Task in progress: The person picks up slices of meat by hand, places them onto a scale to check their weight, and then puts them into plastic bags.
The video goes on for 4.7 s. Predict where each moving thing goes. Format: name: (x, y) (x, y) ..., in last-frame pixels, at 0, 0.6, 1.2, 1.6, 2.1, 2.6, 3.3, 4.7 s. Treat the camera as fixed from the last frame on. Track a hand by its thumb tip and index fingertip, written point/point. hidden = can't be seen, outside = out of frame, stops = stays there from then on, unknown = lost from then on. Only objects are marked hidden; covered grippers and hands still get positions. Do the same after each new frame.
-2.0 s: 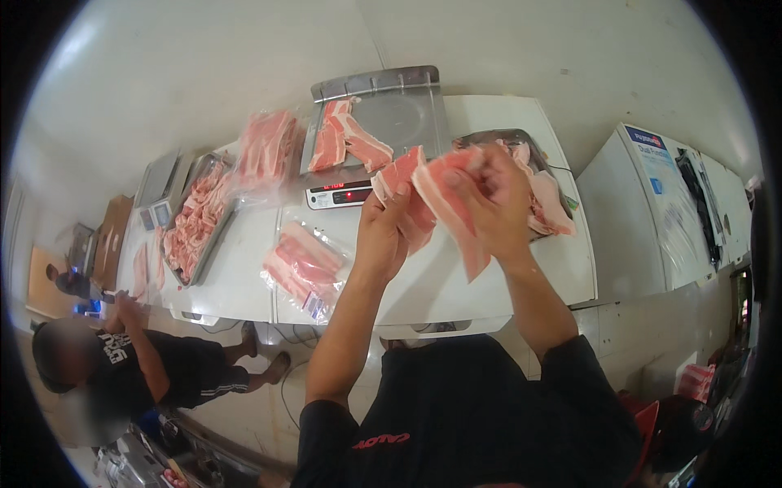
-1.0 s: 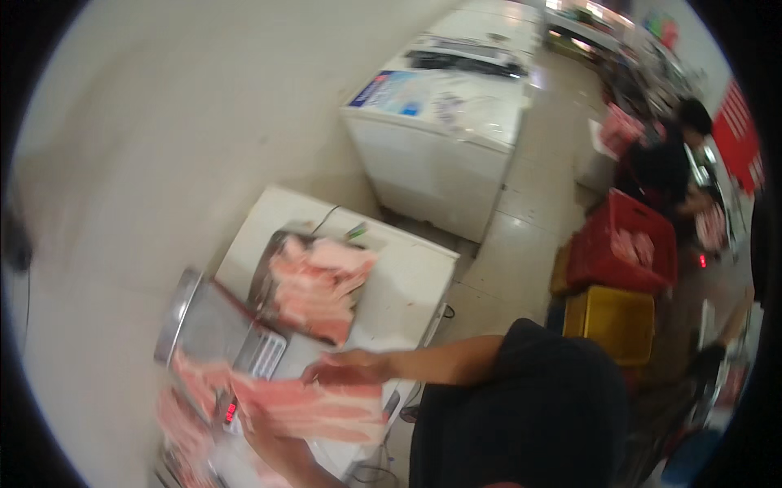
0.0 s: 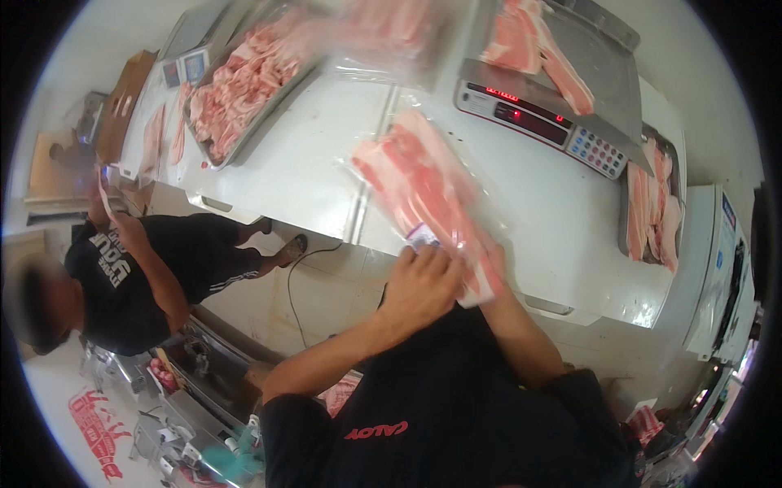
clear plastic bag of pork slices: (418, 195) (408, 198) (410, 198) (419, 192) (427, 218) (436, 212) stops
bunch of pork belly slices: (442, 226) (432, 195) (430, 186) hidden hidden hidden hidden hidden
pork belly slice: (565, 71) (565, 71) (565, 71) (565, 71) (532, 54) (532, 39) (328, 142) (467, 85)
pork belly slice: (513, 37) (513, 37) (513, 37) (513, 37) (513, 37) (513, 37) (534, 29) (667, 139)
left hand: (453, 279)/(454, 265) (459, 295)/(463, 279) (406, 249)/(406, 199) (418, 287)/(424, 251) (421, 245)/(435, 215) (543, 43)/(548, 9) (337, 93)/(343, 69) (473, 93)/(479, 69)
right hand: (479, 219)/(440, 208) (441, 227)/(448, 200) (445, 236)/(450, 211) (539, 239)/(543, 244) (532, 87)/(536, 79) (558, 39)/outside (508, 47)/(523, 49) (660, 139)/(671, 108)

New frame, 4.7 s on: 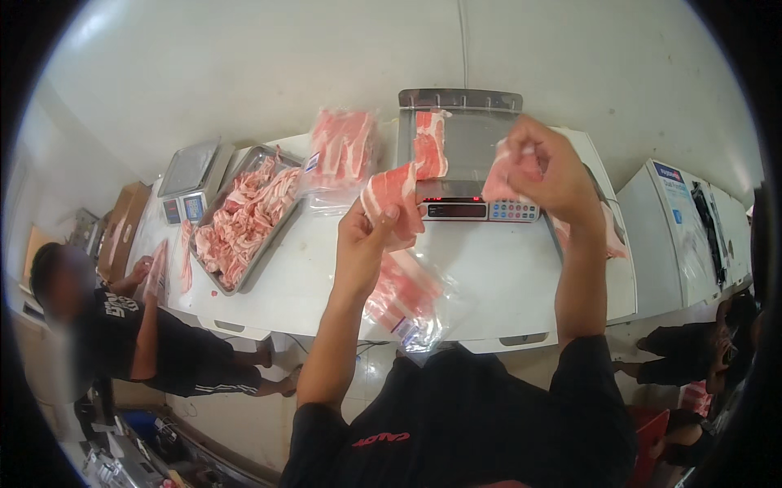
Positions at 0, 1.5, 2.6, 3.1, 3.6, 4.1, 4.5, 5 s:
clear plastic bag of pork slices: (406, 296) (406, 296) (389, 286) (398, 293) (398, 295) (394, 291) (408, 294) (414, 298)
pork belly slice: (393, 201) (526, 308) (400, 279) hidden hidden hidden hidden hidden
pork belly slice: (507, 173) (538, 296) (414, 279) hidden hidden hidden hidden hidden
left hand: (396, 205)/(399, 188) (506, 278)/(496, 264) (408, 319)/(406, 295) (389, 291)/(379, 253) (406, 333)/(408, 292) (400, 342)/(406, 308) (404, 329)/(410, 291) (402, 326)/(408, 289)
right hand: (509, 175)/(509, 152) (559, 280)/(512, 273) (407, 254)/(387, 247) (426, 308)/(427, 286) (440, 307)/(440, 301) (437, 337)/(447, 321) (409, 333)/(406, 310) (407, 333)/(407, 308)

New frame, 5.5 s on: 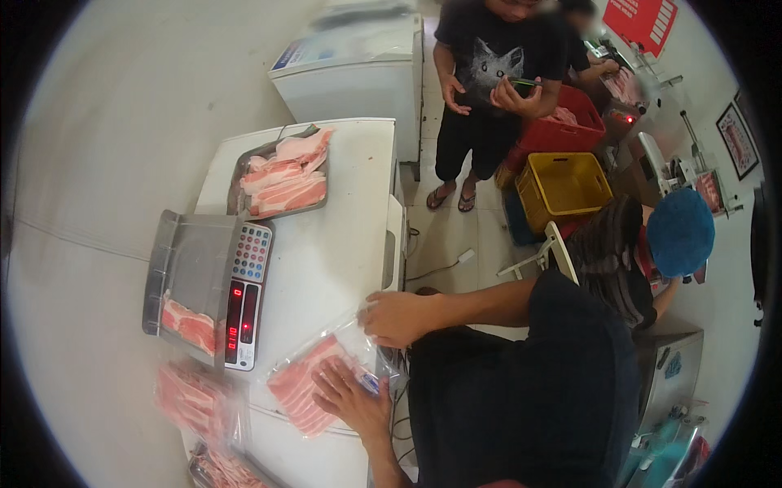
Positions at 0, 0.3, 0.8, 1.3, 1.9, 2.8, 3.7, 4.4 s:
clear plastic bag of pork slices: (326, 381) (323, 382) (332, 378) (332, 378) (307, 401) (316, 398) stops
bunch of pork belly slices: (189, 325) (189, 325) (189, 325) (189, 325) (189, 325) (176, 320) (291, 340) (323, 271)
left hand: (385, 374)/(337, 362) (400, 384)/(364, 357) (254, 396)/(255, 398) (251, 391)/(251, 390) (321, 428)/(295, 425) (191, 364)/(155, 363) (285, 338)/(264, 328) (325, 276)/(289, 261)
right hand: (390, 344)/(372, 331) (337, 330)/(330, 317) (331, 332)/(334, 330) (295, 330)/(295, 324) (249, 344)/(248, 332) (165, 297)/(148, 306) (306, 327)/(282, 318) (317, 252)/(306, 245)

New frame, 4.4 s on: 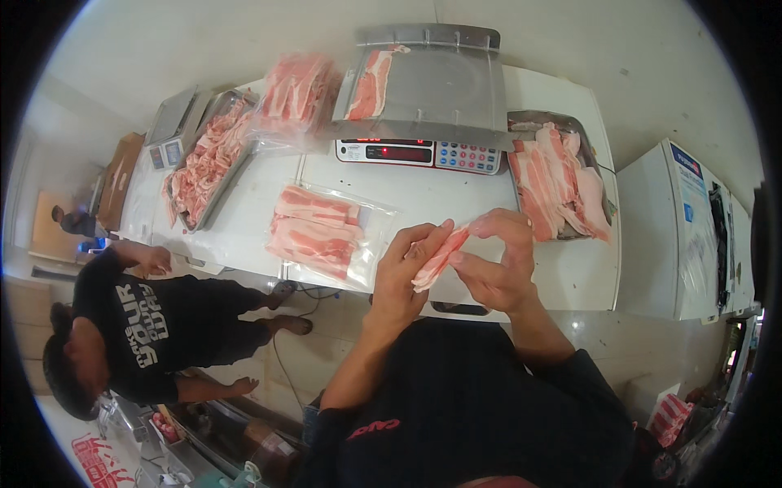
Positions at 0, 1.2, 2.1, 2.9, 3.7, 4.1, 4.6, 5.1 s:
bunch of pork belly slices: (441, 255) (427, 228) (432, 211) (522, 202) (419, 186) (468, 239) (452, 269) (433, 273)
left hand: (435, 257)/(448, 221) (403, 205)/(422, 193) (433, 202)/(443, 202) (323, 159)/(359, 152) (398, 169)/(410, 158) (419, 213)/(415, 196) (372, 261)/(361, 257) (372, 267)/(367, 263)
right hand: (458, 256)/(461, 254) (459, 225)/(463, 218) (455, 207)/(448, 203) (526, 195)/(527, 174) (434, 237)/(430, 198) (487, 222)/(441, 206) (437, 258)/(420, 243) (408, 255)/(396, 245)

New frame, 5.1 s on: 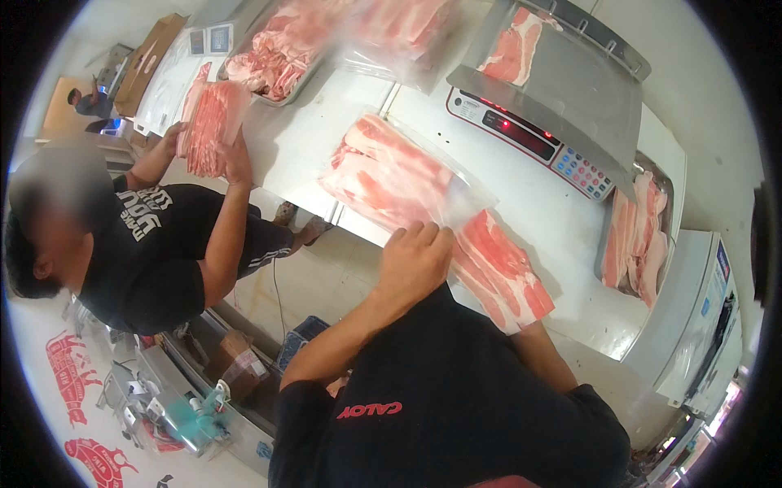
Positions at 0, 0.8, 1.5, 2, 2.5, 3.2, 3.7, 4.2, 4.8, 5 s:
clear plastic bag of pork slices: (398, 181) (352, 191) (367, 191) (387, 196) (383, 183) (382, 185) (387, 189) (389, 183) (375, 178) (375, 178)
bunch of pork belly slices: (499, 271) (397, 180) (402, 181) hidden hidden hidden hidden hidden hidden hidden
pork belly slice: (513, 48) (513, 48) (513, 48) (513, 48) (513, 48) (513, 48) (513, 48) (500, 36) (527, 43) (519, 53)
left hand: (443, 247)/(442, 242) (440, 250)/(438, 234) (374, 161)/(364, 149) (375, 109)/(356, 91) (326, 151)/(327, 141) (442, 260)/(433, 253) (400, 202)/(371, 161) (385, 190)/(360, 143) (512, 184)/(489, 126) (520, 99)/(509, 45)
right hand: (486, 248)/(473, 229) (436, 185)/(416, 179) (422, 203)/(412, 200) (425, 217)/(420, 204) (425, 209)/(426, 190) (433, 195)/(424, 182) (428, 200)/(426, 181) (508, 66)/(520, 57) (518, 46)/(523, 22) (533, 40)/(513, 26)

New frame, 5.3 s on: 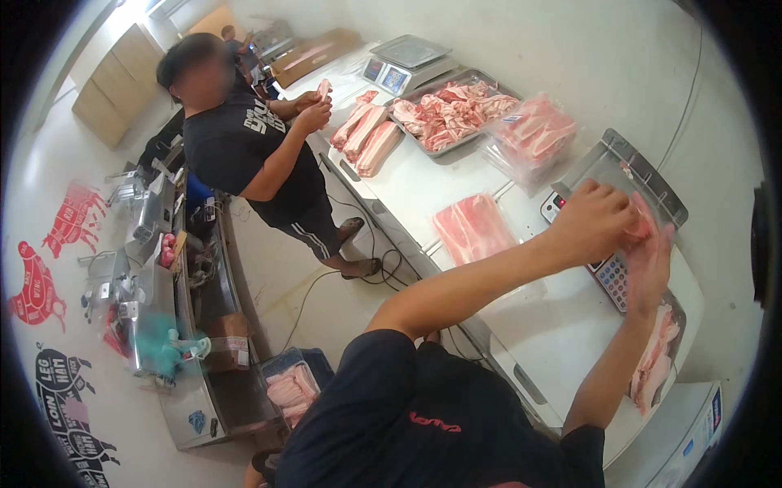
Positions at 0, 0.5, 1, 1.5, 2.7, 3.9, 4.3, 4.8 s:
clear plastic bag of pork slices: (479, 234) (479, 234) (479, 243) (483, 227) (486, 253) (470, 257) (465, 253) (482, 109)
pork belly slice: (640, 238) (573, 347) (516, 339) (498, 239) hidden hidden hidden hidden
left hand: (627, 240)/(627, 220) (600, 293)/(596, 284) (487, 305)/(489, 293) (500, 295)/(502, 278) (476, 258)/(487, 218) (431, 316)/(432, 329) (423, 268)/(429, 316) (446, 117)/(445, 90)
right hand: (664, 226)/(638, 201) (613, 337)/(595, 295) (527, 344)/(521, 307) (499, 227)/(509, 210) (494, 287)/(507, 276) (506, 284)/(509, 307) (480, 203)/(477, 237) (532, 88)/(513, 110)

